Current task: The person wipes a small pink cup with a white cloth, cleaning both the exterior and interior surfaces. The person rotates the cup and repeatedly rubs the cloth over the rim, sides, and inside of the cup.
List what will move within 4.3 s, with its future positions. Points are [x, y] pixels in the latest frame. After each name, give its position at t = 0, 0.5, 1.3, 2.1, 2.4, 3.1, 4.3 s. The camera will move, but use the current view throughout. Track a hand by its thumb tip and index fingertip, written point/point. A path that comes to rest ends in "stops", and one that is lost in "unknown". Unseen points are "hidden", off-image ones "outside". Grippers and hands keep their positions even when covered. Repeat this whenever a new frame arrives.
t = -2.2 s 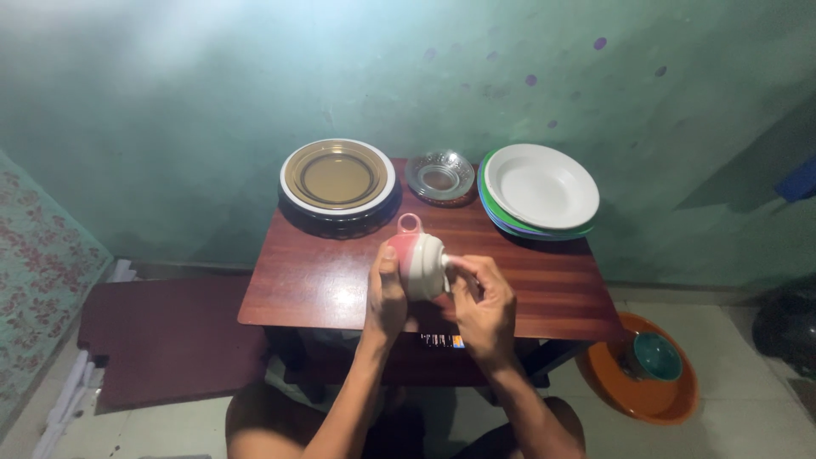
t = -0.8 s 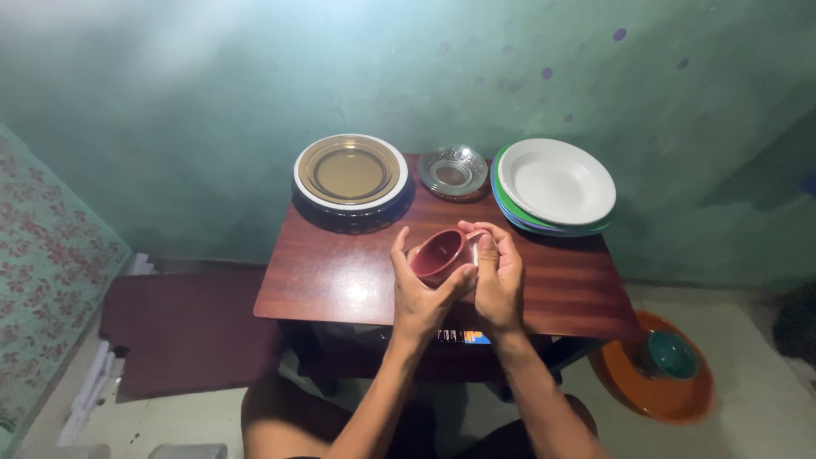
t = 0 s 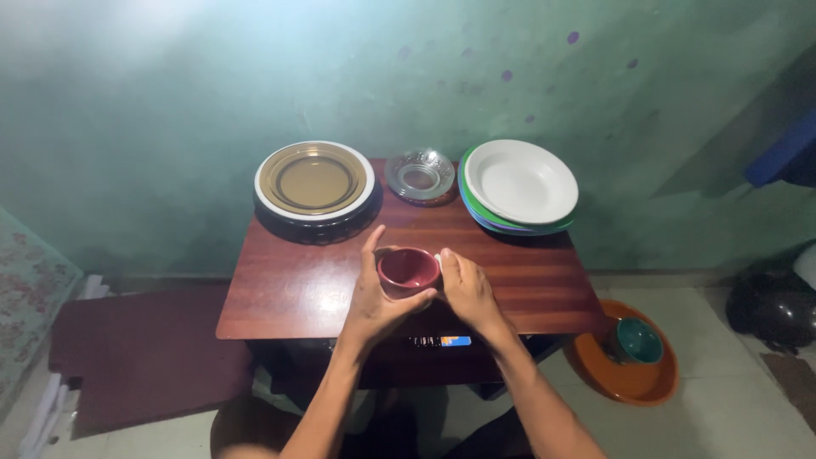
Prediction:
small pink and white cup: [409, 273] [400, 263] [395, 256] [391, 256] [388, 256] [407, 260] [422, 252]
white cloth: [440, 260] [468, 234] [443, 244] [422, 233] [423, 238] [442, 246] [458, 244]
left hand: [435, 298]/[380, 226] [423, 273]/[371, 217] [417, 266]/[357, 214] [409, 257]/[359, 221] [408, 260]/[353, 224] [438, 285]/[375, 219] [442, 276]/[409, 224]
right hand: [442, 248]/[439, 271] [475, 223]/[469, 235] [453, 234]/[439, 235] [429, 228]/[429, 215] [429, 238]/[425, 224] [451, 239]/[443, 230] [459, 237]/[447, 227]

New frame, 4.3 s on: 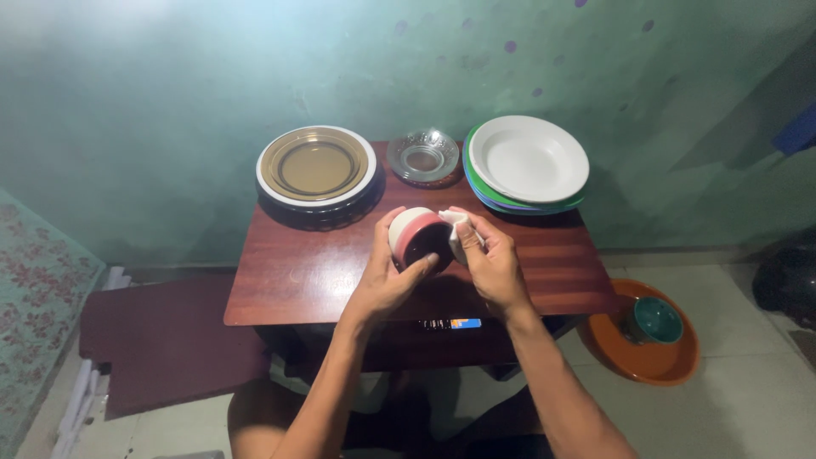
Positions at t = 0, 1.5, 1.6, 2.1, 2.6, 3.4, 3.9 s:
white cloth: [456, 229] [436, 222] [437, 213] [439, 211] [428, 220] [428, 217] [434, 211]
left hand: [440, 263]/[407, 210] [448, 269]/[407, 193] [453, 276]/[416, 200] [444, 266]/[399, 194] [440, 267]/[397, 197] [437, 271]/[394, 199] [424, 272]/[393, 199]
right hand: [457, 222]/[445, 213] [438, 228]/[431, 203] [443, 223]/[438, 200] [429, 228]/[428, 202] [437, 232]/[429, 209] [435, 232]/[427, 211] [419, 241]/[433, 220]

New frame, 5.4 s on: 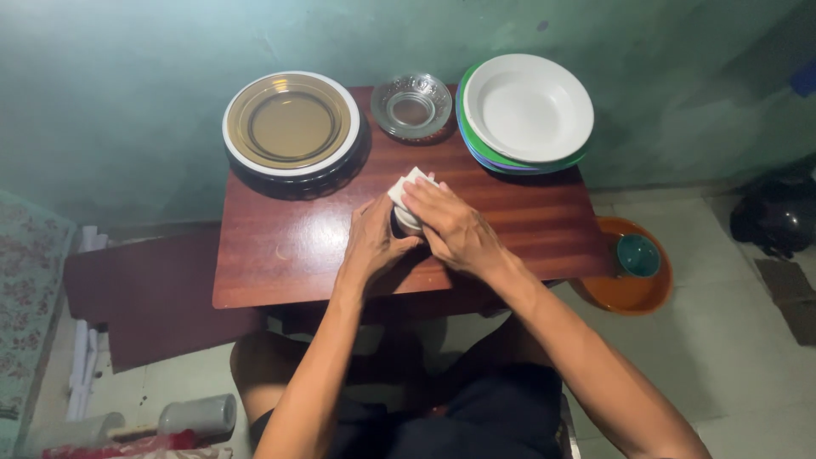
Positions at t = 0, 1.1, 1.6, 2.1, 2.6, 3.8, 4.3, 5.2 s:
small pink and white cup: [409, 215] [418, 211] [424, 224] [398, 206] [398, 197] [421, 217] [436, 222] [409, 206]
white cloth: [409, 187] [442, 197] [446, 191] [426, 177] [429, 159] [431, 185] [440, 196] [420, 190]
left hand: [420, 246]/[407, 189] [423, 248]/[391, 175] [442, 254]/[408, 184] [418, 205]/[383, 173] [424, 200]/[383, 164] [461, 244]/[375, 155] [440, 258]/[400, 168] [423, 249]/[398, 176]
right hand: [421, 222]/[399, 196] [453, 212]/[444, 193] [454, 177]/[450, 184] [433, 188]/[430, 169] [441, 183]/[437, 153] [455, 188]/[429, 172] [431, 217]/[436, 177] [427, 235]/[413, 203]

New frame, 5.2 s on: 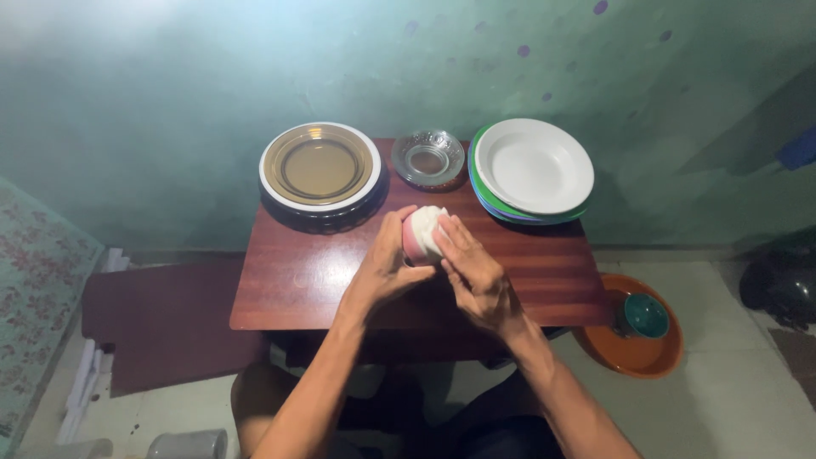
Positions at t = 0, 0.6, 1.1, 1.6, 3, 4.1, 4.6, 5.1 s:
small pink and white cup: [423, 237] [431, 257] [422, 247] [419, 249] [420, 266] [442, 261] [421, 247] [422, 245]
left hand: [434, 278]/[415, 210] [447, 299]/[434, 227] [442, 289]/[416, 219] [444, 289]/[411, 222] [424, 254]/[394, 206] [423, 241]/[436, 225] [404, 226]/[414, 207] [407, 225]/[408, 203]
right hand: [440, 263]/[429, 232] [444, 250]/[431, 227] [452, 253]/[443, 220] [450, 242]/[438, 217] [460, 250]/[432, 224] [452, 228]/[427, 212] [453, 245]/[432, 212] [448, 248]/[432, 212]

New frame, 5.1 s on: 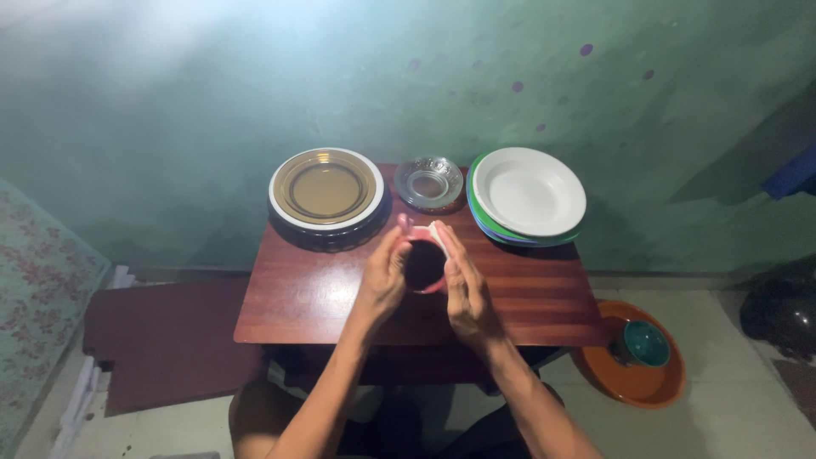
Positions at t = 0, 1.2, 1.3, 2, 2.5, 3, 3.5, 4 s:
white cloth: [437, 233] [422, 229] [424, 227] [428, 232] [435, 228] [442, 225] [447, 223] [421, 279]
left hand: [410, 240]/[410, 220] [408, 255]/[395, 210] [396, 234]/[383, 218] [408, 239]/[403, 237] [412, 257]/[406, 243] [431, 295]/[409, 242] [418, 293]/[399, 246] [410, 288]/[403, 279]
right hand: [449, 261]/[434, 228] [441, 239]/[425, 220] [435, 249]/[420, 223] [419, 296]/[420, 234] [436, 253]/[444, 252] [433, 251]/[442, 259] [451, 228]/[441, 209] [440, 287]/[425, 275]

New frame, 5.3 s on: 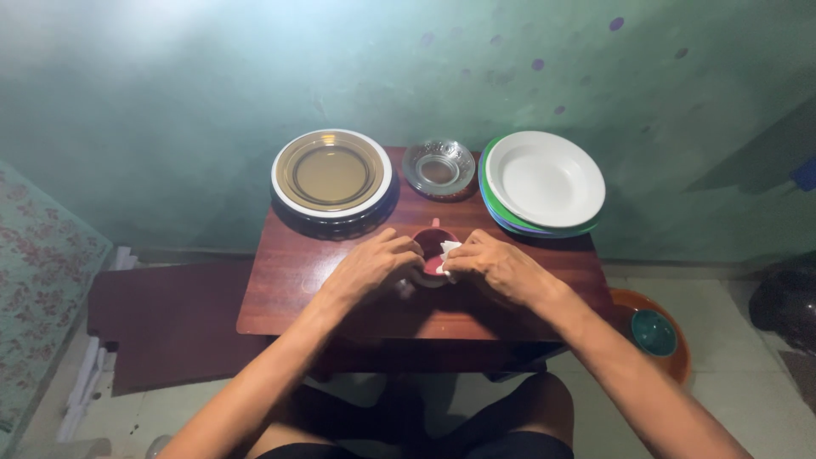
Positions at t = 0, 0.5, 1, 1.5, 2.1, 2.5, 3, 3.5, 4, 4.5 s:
white cloth: [449, 254] [454, 257] [450, 246] [442, 275] hidden hidden hidden hidden [441, 239] [426, 255]
left hand: [419, 275]/[419, 268] [421, 271]/[419, 267] [427, 281]/[429, 250] [431, 289]/[426, 230] [416, 270]/[418, 255] [414, 270]/[407, 270] [410, 271]/[404, 268] [418, 273]/[405, 269] [413, 271]/[403, 269] [412, 271]/[403, 268]
right hand: [459, 273]/[444, 272] [474, 291]/[452, 280] [448, 286]/[441, 262] [462, 288]/[444, 274] [443, 268]/[438, 261] [442, 279]/[435, 279] [444, 278]/[439, 283] [429, 274]/[422, 273] [452, 232]/[441, 218] [431, 256]/[423, 238]

